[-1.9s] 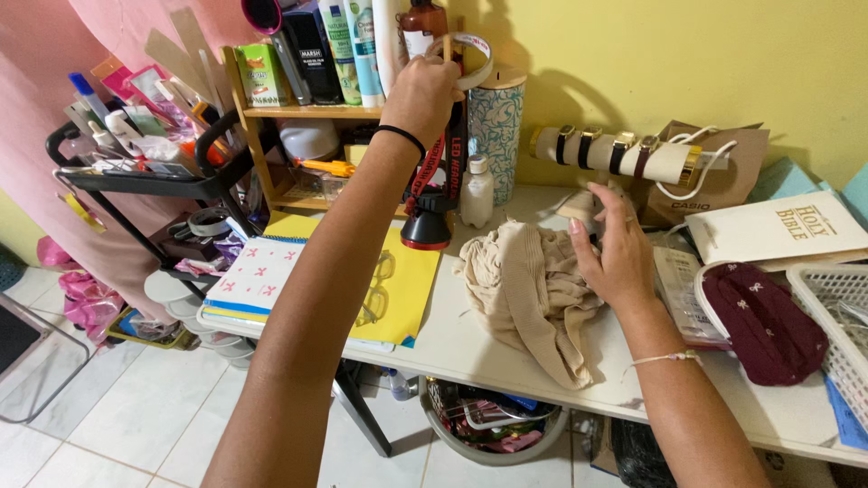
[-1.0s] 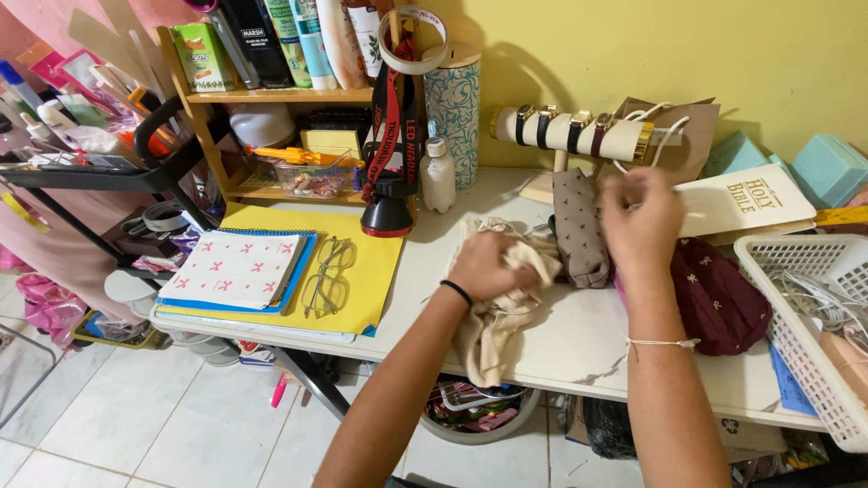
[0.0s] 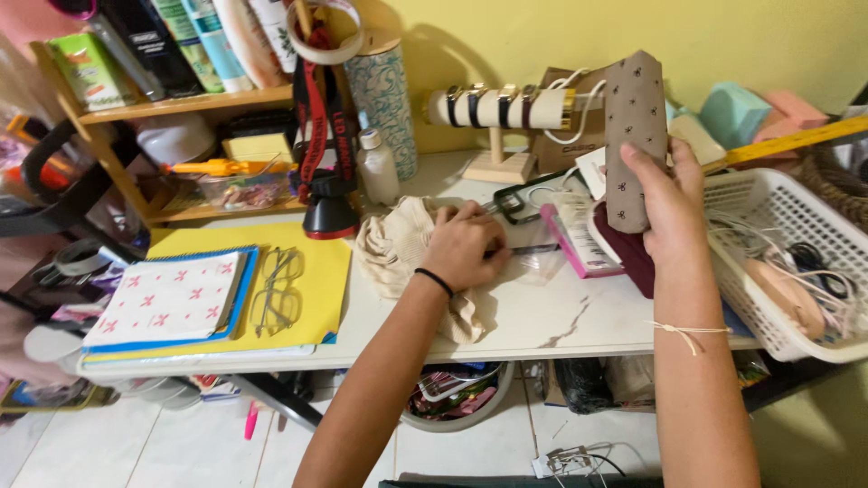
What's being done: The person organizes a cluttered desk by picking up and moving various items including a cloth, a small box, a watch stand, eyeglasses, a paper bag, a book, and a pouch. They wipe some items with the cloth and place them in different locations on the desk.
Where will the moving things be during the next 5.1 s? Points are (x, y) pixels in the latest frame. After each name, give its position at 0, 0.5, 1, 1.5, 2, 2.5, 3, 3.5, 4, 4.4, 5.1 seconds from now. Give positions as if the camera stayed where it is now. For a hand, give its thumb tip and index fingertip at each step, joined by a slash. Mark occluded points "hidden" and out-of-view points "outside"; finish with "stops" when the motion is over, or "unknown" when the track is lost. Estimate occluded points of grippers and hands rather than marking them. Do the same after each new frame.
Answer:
gray patterned pouch: (635, 140) (638, 174) (644, 204) stops
black cosmetic pen: (526, 249) (521, 249) (465, 204) (435, 251) (460, 215) (485, 222) (252, 195) outside outside hidden hidden
jelly tint packaging card: (585, 233) (585, 233) (581, 228) (569, 223) (579, 241) (579, 241) (579, 241) hidden hidden hidden hidden
small pink notebook: (572, 245) (572, 245) (568, 239) (557, 235) (568, 242) stops
left hand: (502, 255)/(495, 248) (501, 257)/(497, 247) (445, 190)/(448, 187) (423, 186)/(438, 195) (436, 188)/(438, 191) (471, 211)/(462, 205) (205, 185)/(192, 180) outside (5, 98)/(6, 81) (32, 104)/outside (486, 246)/(481, 241)
right hand: (627, 149)/(639, 137) (615, 220)/(605, 181) (572, 277)/(576, 208) (562, 256)/(581, 237) (490, 239)/(489, 224) (500, 233)/(500, 221) (453, 226)/(446, 203) (204, 219)/(197, 211) (218, 190)/(214, 182) (222, 191)/(217, 184) (539, 220)/(547, 217)

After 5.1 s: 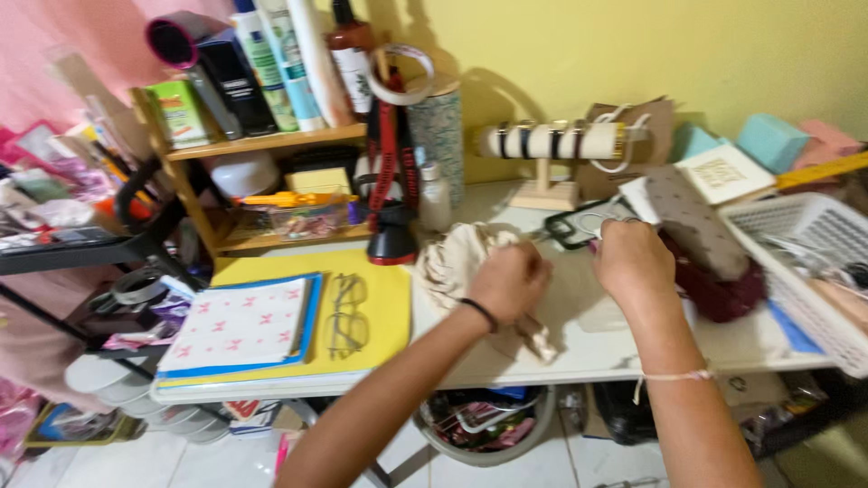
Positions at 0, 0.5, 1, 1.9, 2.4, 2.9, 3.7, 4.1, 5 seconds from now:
jelly tint packaging card: hidden (627, 246) (618, 173) (577, 203) (576, 228) (575, 209) (504, 167) (513, 171) (525, 178)
clear plastic blister cover: (599, 312) (566, 257) (538, 213) (551, 225) (600, 264) (581, 258) (617, 181) (615, 183) (619, 188)
left hand: (549, 268)/(541, 263) (581, 276)/(553, 241) (527, 197)/(526, 189) (563, 208)/(560, 199) (565, 219)/(575, 217) (555, 199)/(561, 213) (489, 183)/(489, 180) (494, 187)/(495, 182) (506, 191)/(510, 195)
right hand: (596, 243)/(603, 240) (630, 272)/(632, 267) (641, 188)/(634, 178) (585, 226)/(622, 177) (604, 210)/(587, 218) (578, 229)/(572, 230) (641, 203)/(650, 174) (639, 203)/(647, 175) (636, 204)/(642, 178)

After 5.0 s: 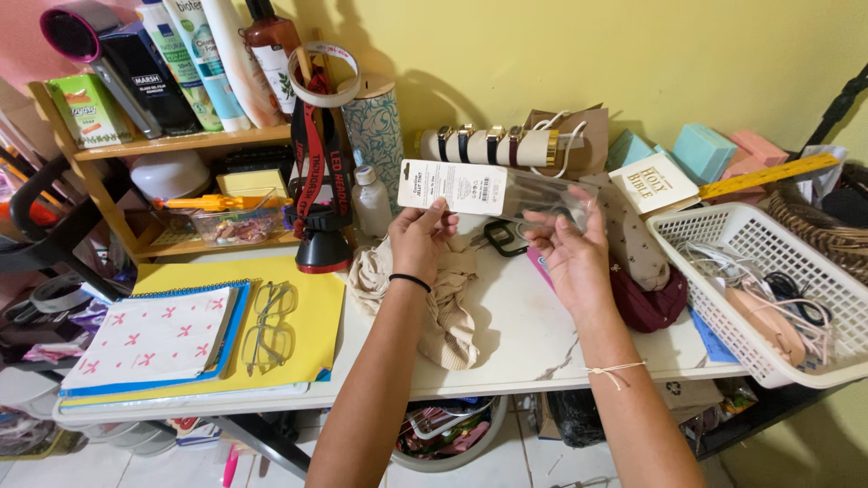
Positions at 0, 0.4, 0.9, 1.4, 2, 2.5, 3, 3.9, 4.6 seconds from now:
jelly tint packaging card: (452, 188) (480, 179) (499, 184) (519, 194) (509, 179) (485, 188) (548, 230) (530, 244) (138, 366)
clear plastic blister cover: (540, 202) (534, 196) (514, 189) (525, 199) (506, 180) (482, 191) (545, 229) (530, 240) (134, 362)
left hand: (439, 200)/(443, 204) (448, 193)/(441, 175) (442, 195)/(433, 170) (454, 201)/(451, 176) (466, 210)/(472, 192) (474, 222)/(478, 208) (521, 263)/(520, 243) (501, 253)/(488, 210) (138, 352)/(160, 338)
right hand: (562, 216)/(570, 189) (555, 218)/(564, 183) (538, 225)/(564, 182) (559, 217)/(567, 187) (508, 257)/(500, 260) (500, 256)/(525, 214) (551, 225)/(549, 217) (566, 224)/(556, 217) (191, 296)/(202, 311)

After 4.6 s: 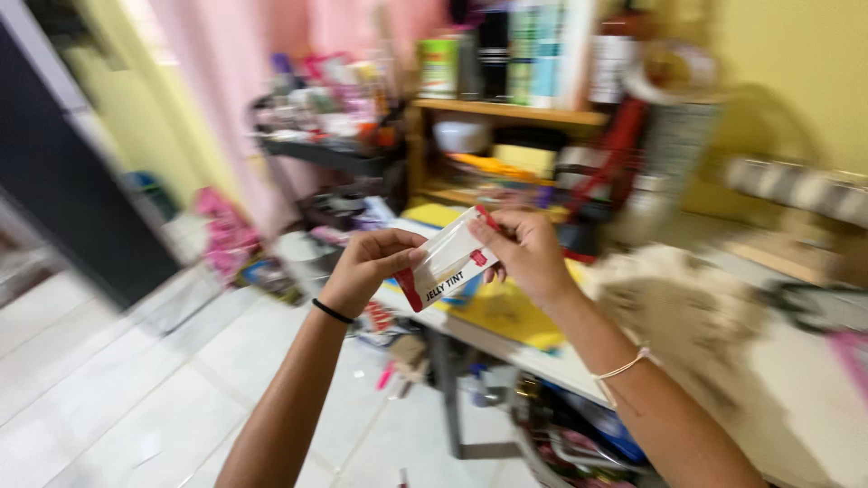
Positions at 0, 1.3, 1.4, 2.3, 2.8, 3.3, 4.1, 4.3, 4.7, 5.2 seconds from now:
beige cloth: (671, 319) (671, 319) (671, 319) (671, 319) (613, 310) (730, 291) (685, 303) (666, 246) (660, 269) (693, 260)
jelly tint packaging card: (449, 259) outside outside hidden hidden hidden hidden hidden hidden hidden
clear plastic blister cover: (448, 255) outside outside hidden hidden hidden hidden hidden hidden hidden
watch stand with watches: (800, 190) (800, 190) (800, 190) (800, 190) (800, 190) (800, 190) (780, 190) (781, 192) (782, 192) (847, 203)
left hand: (418, 253)/(429, 249) (116, 349)/(124, 353) (144, 329)/(151, 331) (714, 275)/(725, 248) (705, 284)/(678, 245) (707, 212)/(701, 215) (711, 280)/(693, 258) (696, 245)/(678, 208) (698, 285)/(695, 249) (698, 209)/(665, 196)
right hand: (477, 225)/(473, 240) (265, 310)/(268, 299) (277, 304)/(279, 292) (782, 306)/(811, 282) (859, 346)/outside (858, 349)/outside (842, 217)/outside (860, 207)/(866, 217) outside/(856, 214) outside

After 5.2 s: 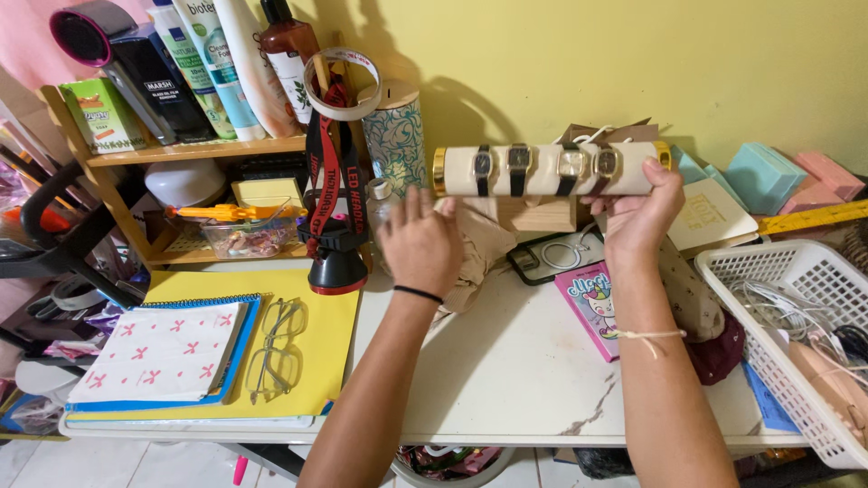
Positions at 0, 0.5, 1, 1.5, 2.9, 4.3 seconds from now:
beige cloth: (464, 251) (421, 251) (421, 262) (436, 271) (426, 261) (444, 289)
watch stand with watches: (549, 171) (551, 188) (544, 207) (543, 204) (535, 202) (566, 187)
left hand: (453, 200)/(427, 192) (362, 174)/(366, 227) (377, 177)/(391, 203) (487, 230)/(474, 193) (480, 236)/(493, 189) (488, 235)/(456, 258)
right hand: (658, 164)/(628, 152) (654, 180)/(646, 152) (616, 184)/(610, 170) (613, 180)/(609, 168) (610, 170)/(612, 177) (672, 168)/(657, 171)

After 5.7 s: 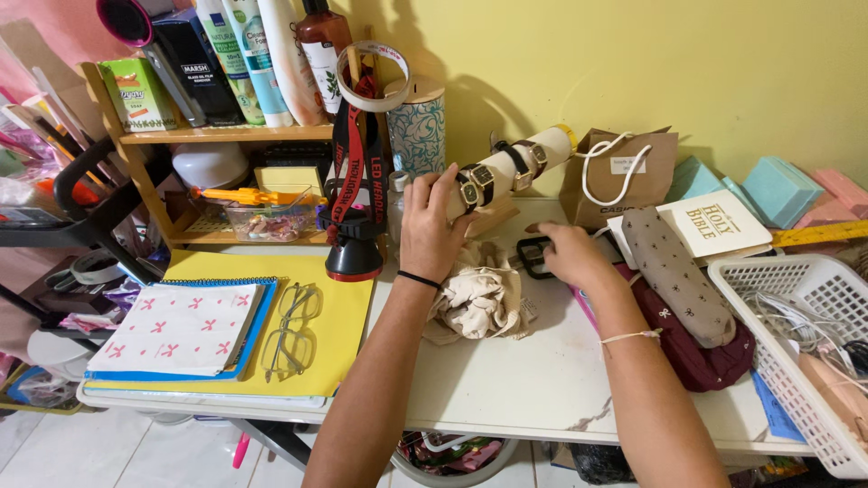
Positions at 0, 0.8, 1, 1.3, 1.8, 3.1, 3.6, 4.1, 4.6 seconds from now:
beige cloth: (477, 291) (477, 291) (477, 291) (477, 295) (507, 232) (510, 250) (522, 250) (526, 254) (534, 270)
watch stand with watches: (506, 169) (490, 178) stops
clear phone case with dark rim: (545, 255) (546, 266) (547, 256) (591, 207) (588, 172) (584, 192) (599, 210) (642, 207) (684, 220)
left hand: (470, 218)/(454, 166) (477, 206)/(426, 163) (494, 204)/(467, 184) (521, 289)/(499, 270) (586, 254)/(572, 199) (594, 269)/(589, 223) (591, 252)/(561, 198) (615, 279)/(560, 208) (631, 324)/(617, 288)
right hand: (550, 247)/(539, 226) (552, 248)/(540, 235) (549, 236)/(539, 230) (589, 179)/(596, 177) (571, 195)/(540, 184) (621, 177)/(557, 173) (627, 182)/(568, 165) (691, 181)/(633, 156) (747, 184)/(690, 152)

